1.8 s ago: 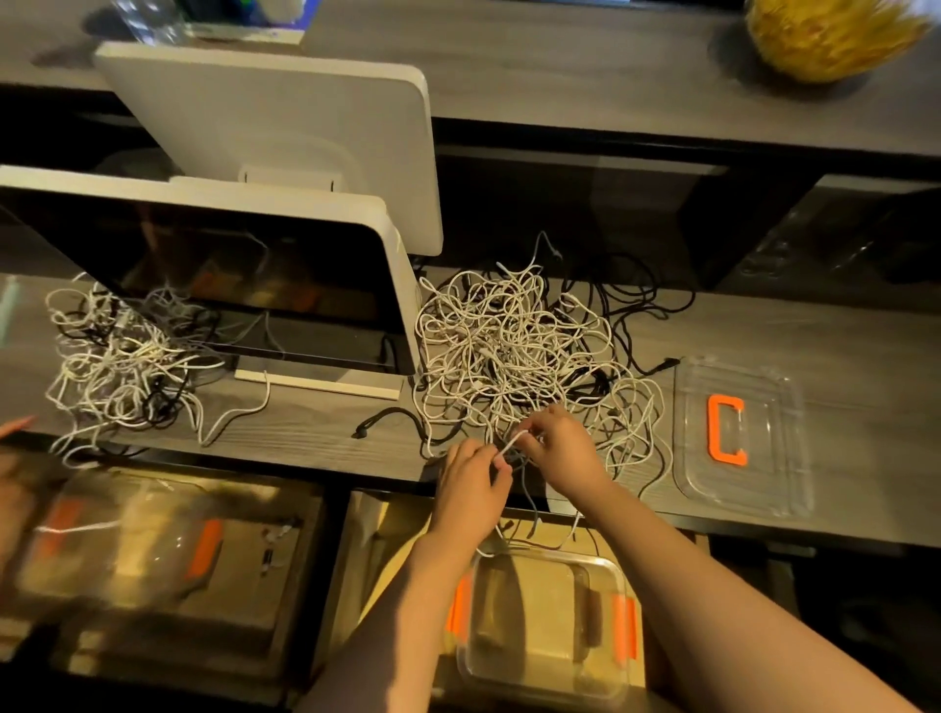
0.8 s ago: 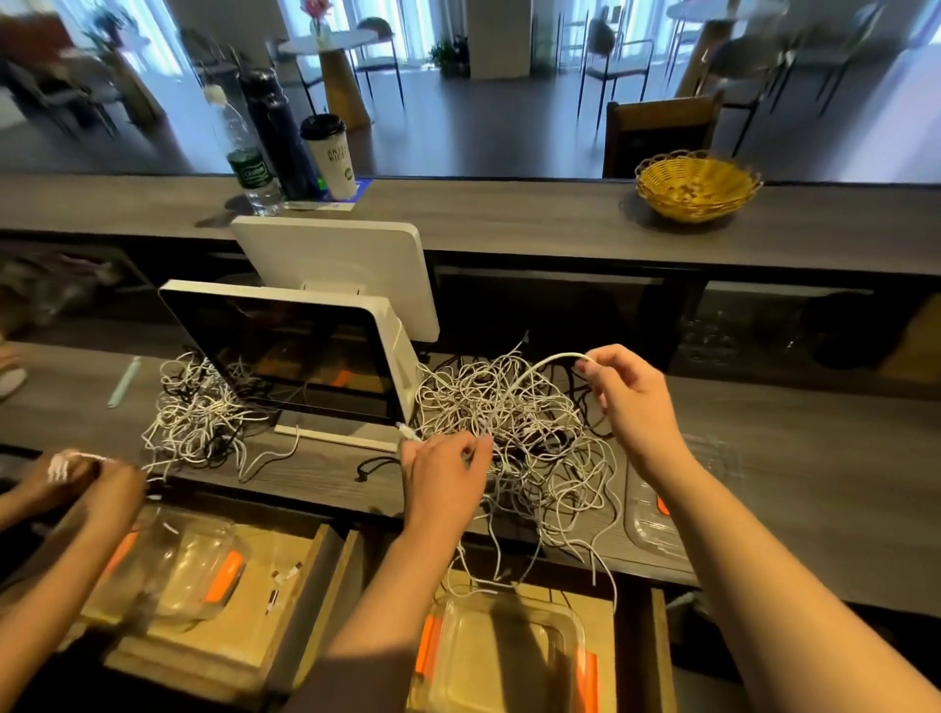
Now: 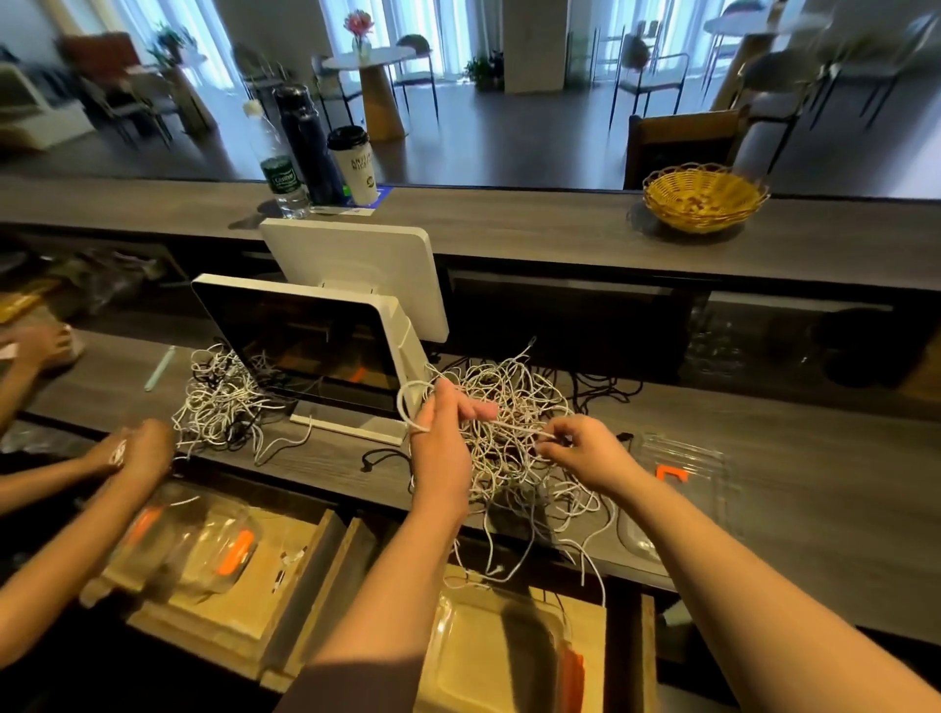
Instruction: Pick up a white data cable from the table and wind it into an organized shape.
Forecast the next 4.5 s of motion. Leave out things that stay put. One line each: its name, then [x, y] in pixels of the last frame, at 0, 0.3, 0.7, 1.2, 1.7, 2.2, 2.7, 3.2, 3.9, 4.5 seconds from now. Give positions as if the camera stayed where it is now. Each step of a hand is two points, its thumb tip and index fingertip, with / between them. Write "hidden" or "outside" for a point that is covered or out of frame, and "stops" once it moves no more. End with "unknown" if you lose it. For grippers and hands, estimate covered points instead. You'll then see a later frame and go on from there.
white data cable: [478, 422] [434, 433] [464, 395] [479, 389] [428, 397] [452, 363] [498, 402] [567, 435] [580, 462] [488, 463]
left hand: [441, 382]/[477, 418] [366, 367]/[397, 405] [457, 381]/[458, 400] [473, 374]/[478, 391] [422, 356]/[430, 382] [439, 348]/[462, 374] [511, 399]/[506, 435] [549, 433]/[551, 458] [550, 407]/[592, 400] [455, 382]/[495, 364]
right hand: [535, 446]/[538, 451] [565, 425]/[570, 431] [524, 380]/[523, 378] [524, 394]/[524, 395] [565, 371]/[561, 371] [557, 384]/[531, 363] [516, 384]/[499, 404] [603, 426]/[583, 453] [589, 482]/[574, 503] [509, 503]/[517, 546]

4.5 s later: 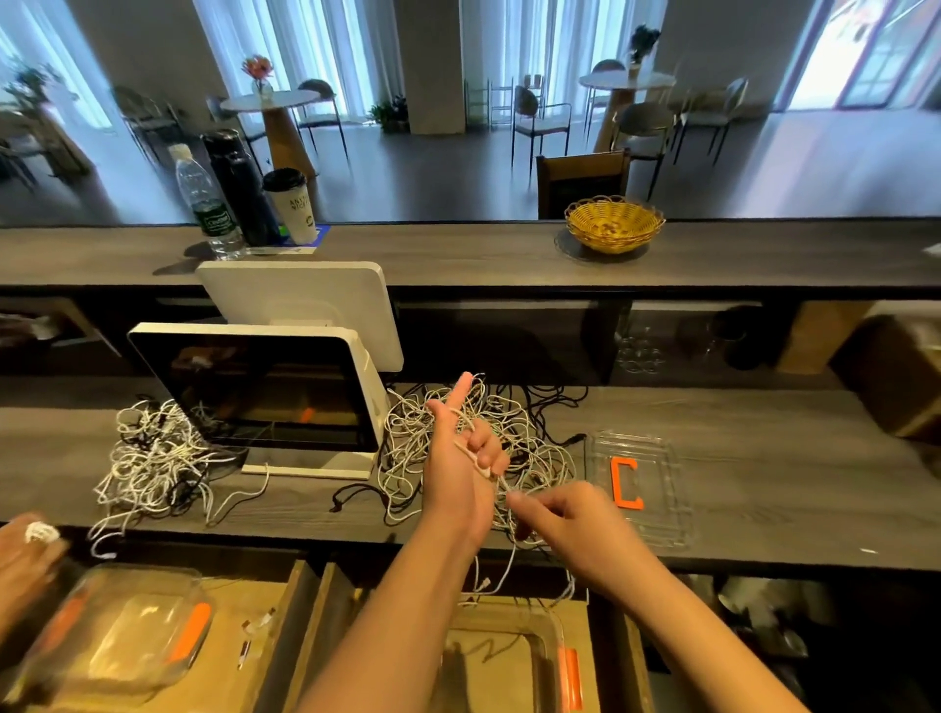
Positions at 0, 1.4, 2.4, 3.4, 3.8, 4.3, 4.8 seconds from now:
white data cable: [479, 462] [507, 469] [426, 476] [470, 488] [455, 492] [435, 466] [414, 468]
left hand: [441, 391]/[473, 372] [512, 479]/[541, 492] [379, 419]/[428, 410] [488, 470]/[502, 532] [475, 482]/[487, 511] [396, 423]/[445, 408] [374, 415]/[419, 400]
right hand: [504, 494]/[514, 534] [543, 448]/[561, 455] [432, 534]/[436, 554] [475, 486]/[480, 463] [479, 477]/[476, 470] [489, 479]/[483, 489] [451, 500]/[437, 505]

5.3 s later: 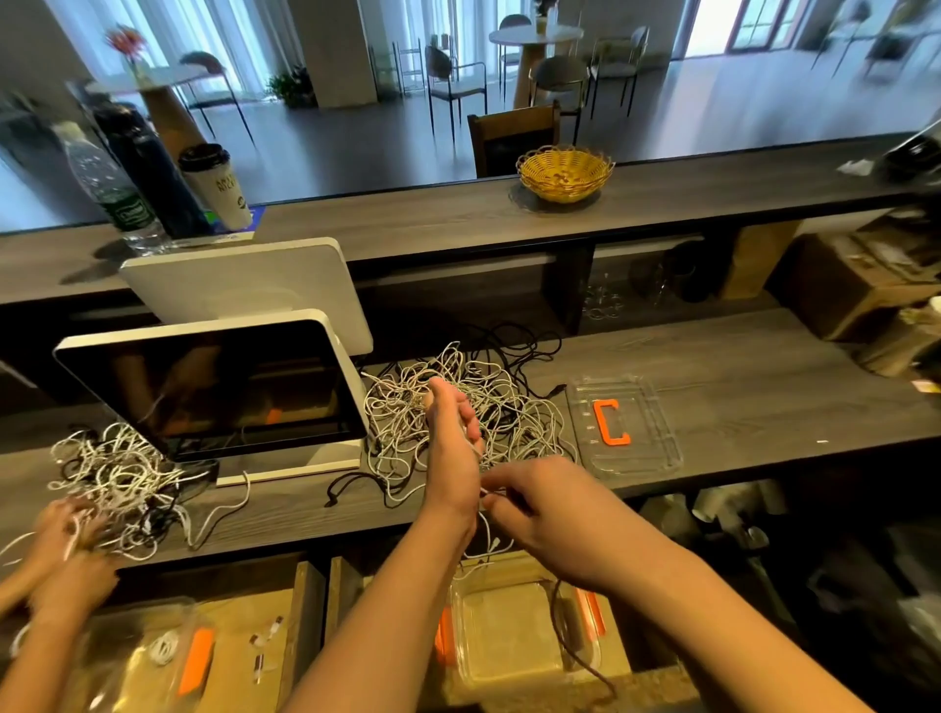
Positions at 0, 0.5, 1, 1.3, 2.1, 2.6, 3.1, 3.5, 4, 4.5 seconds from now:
white data cable: [478, 470] [549, 442] [568, 500] [555, 470] [550, 444] [555, 450] [544, 466] [532, 463] [491, 439] [478, 436]
left hand: [438, 372]/[475, 401] [534, 382]/[600, 439] [606, 471]/[611, 508] [558, 426]/[584, 451] [522, 388]/[569, 423] [535, 399]/[577, 412] [525, 414]/[537, 445] [524, 406]/[507, 463] [457, 399]/[471, 443] [457, 392]/[457, 446]
right hand: [480, 494]/[471, 503] [538, 449]/[561, 429] [573, 446]/[594, 439] [580, 413]/[591, 440] [531, 480]/[526, 491] [540, 486]/[535, 483] [527, 499]/[536, 498] [521, 485]/[524, 486] [508, 469]/[502, 486] [481, 475]/[478, 488]

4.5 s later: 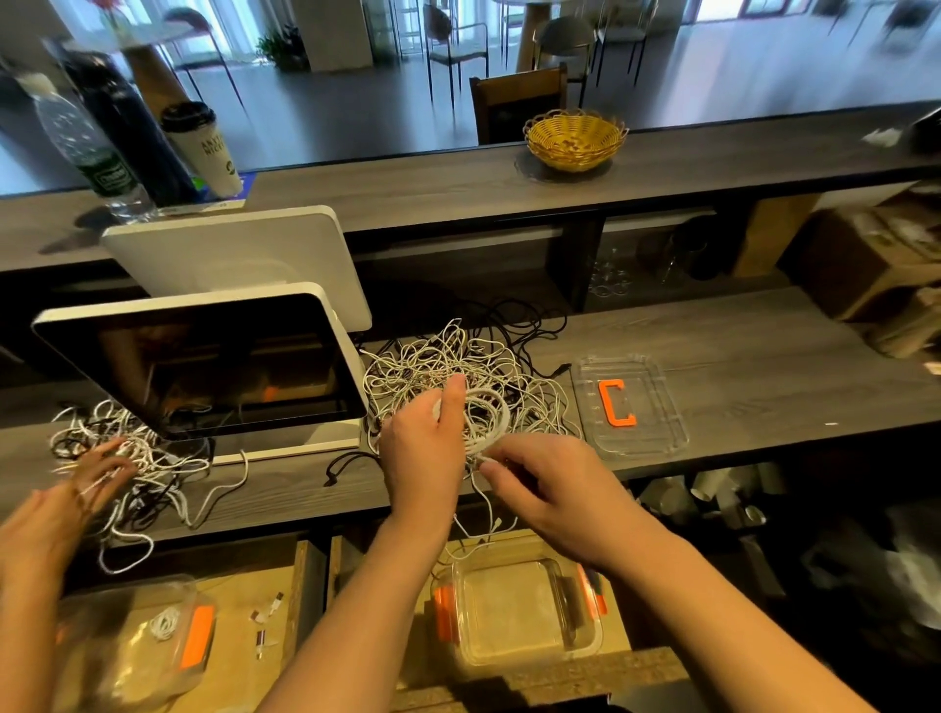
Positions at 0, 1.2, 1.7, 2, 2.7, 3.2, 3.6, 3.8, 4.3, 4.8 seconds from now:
white data cable: [481, 419] [492, 359] [530, 418] [582, 460] [484, 403] [522, 462] [669, 453] [677, 401] [570, 385] [615, 412]
left hand: [457, 372]/[457, 428] [474, 360]/[504, 377] [535, 424]/[546, 423] [574, 469]/[579, 471] [481, 411]/[490, 409] [547, 462]/[563, 459] [652, 463]/[668, 458] [673, 421]/[681, 416] [563, 395]/[569, 399] [605, 414]/[601, 411]
right hand: [485, 461]/[481, 474] [559, 403]/[546, 412] [550, 409]/[545, 428] [563, 393]/[560, 392] [553, 439]/[548, 433] [538, 498]/[523, 448] [645, 376]/[640, 385] [679, 357]/[667, 357] [601, 417]/[607, 415] [637, 423]/[627, 408]

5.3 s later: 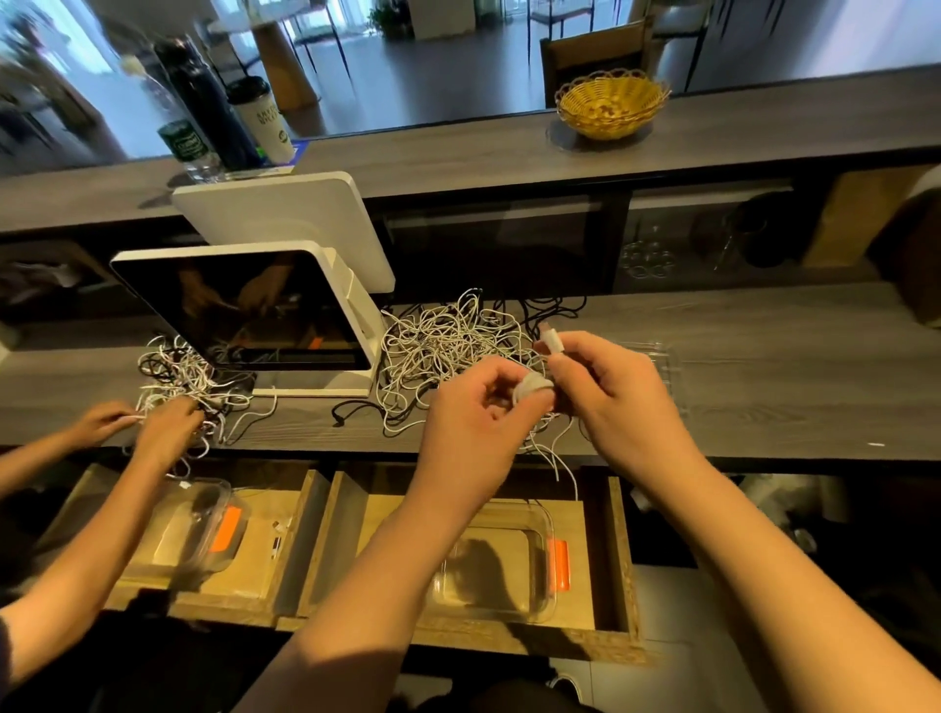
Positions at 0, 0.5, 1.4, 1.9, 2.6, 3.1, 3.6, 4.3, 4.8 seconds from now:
white data cable: [532, 385] [544, 409] [540, 415] [534, 418] [517, 439] [534, 451] [549, 432] [514, 444] [482, 553]
left hand: [550, 396]/[546, 386] [540, 414]/[547, 402] [529, 412]/[521, 403] [529, 418]/[533, 407] [504, 427]/[518, 478] [534, 441]/[540, 488] [526, 426]/[530, 461] [483, 450]/[489, 437] [466, 546]/[460, 543]
right hand: [552, 356]/[531, 359] [553, 383]/[538, 366] [542, 433]/[552, 402] [557, 413]/[542, 406] [523, 437]/[516, 425] [539, 447]/[534, 432] [544, 439]/[539, 427] [508, 455]/[506, 425] [479, 547]/[485, 543]

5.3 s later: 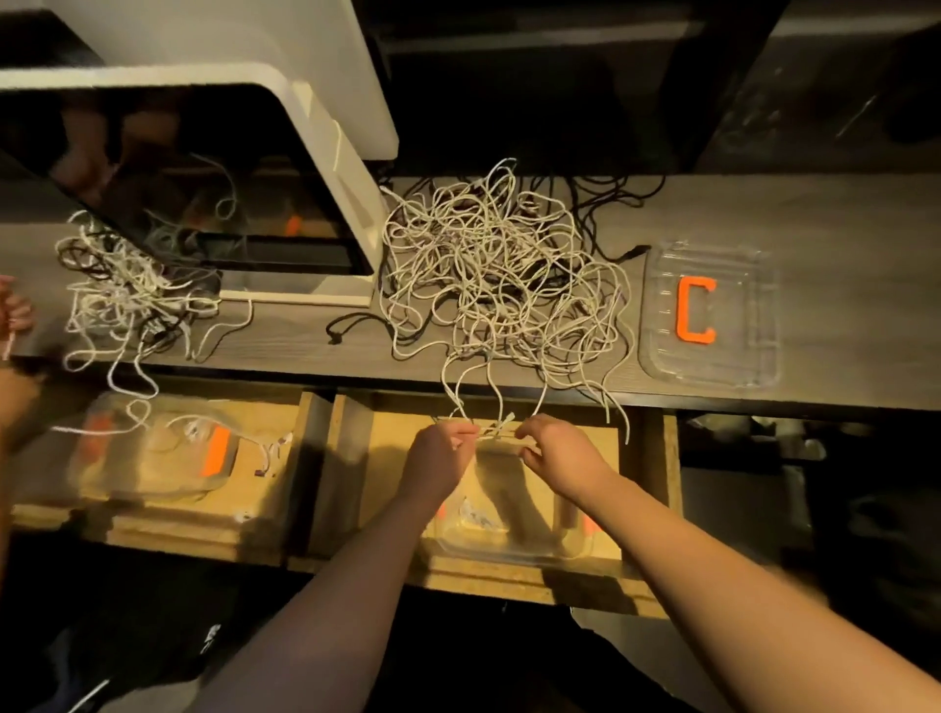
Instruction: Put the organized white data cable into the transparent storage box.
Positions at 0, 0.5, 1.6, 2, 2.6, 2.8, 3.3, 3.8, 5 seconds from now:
white data cable: hidden [505, 393] [549, 203] [557, 85] [589, 330] [609, 347] [601, 395] [571, 396] [587, 444]
left hand: [467, 439]/[475, 430] [452, 397]/[485, 379] [433, 246]/[437, 240] [411, 90]/[423, 82] [580, 304]/[608, 341] [548, 320]/[538, 411] [526, 333]/[522, 398] [468, 348]/[466, 446] [486, 327]/[587, 278]
right hand: [519, 451]/[514, 435] [555, 415]/[530, 392] [621, 193]/[608, 221] [736, 101]/[691, 133] [591, 338]/[573, 360] [668, 358]/[645, 387] [708, 363]/[645, 410] [668, 387]/[644, 432] [634, 464]/[614, 521]

